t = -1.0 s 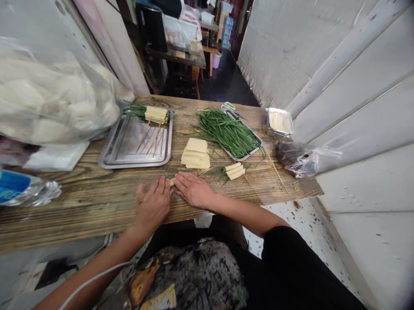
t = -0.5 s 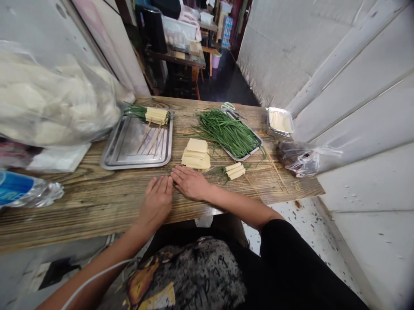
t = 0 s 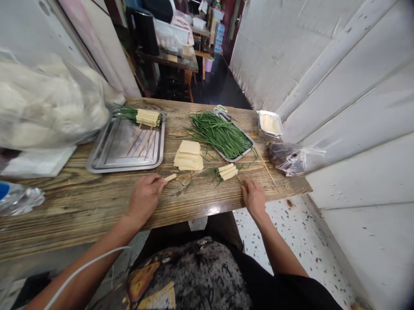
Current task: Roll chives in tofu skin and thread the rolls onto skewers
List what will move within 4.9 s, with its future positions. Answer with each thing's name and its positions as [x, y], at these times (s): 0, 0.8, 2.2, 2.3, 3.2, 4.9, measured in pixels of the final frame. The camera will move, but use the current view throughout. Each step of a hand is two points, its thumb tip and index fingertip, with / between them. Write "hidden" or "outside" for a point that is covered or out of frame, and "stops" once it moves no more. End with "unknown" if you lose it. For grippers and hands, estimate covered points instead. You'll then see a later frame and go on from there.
skewer of tofu skin chive rolls: [228, 171] [181, 202] [176, 196] [176, 196] [176, 196] [172, 190]
right hand: [244, 184]/[243, 181] [208, 212]/[202, 215] [197, 210]/[196, 217] [198, 210]/[197, 216] [197, 209]/[195, 215] [191, 202]/[190, 205]

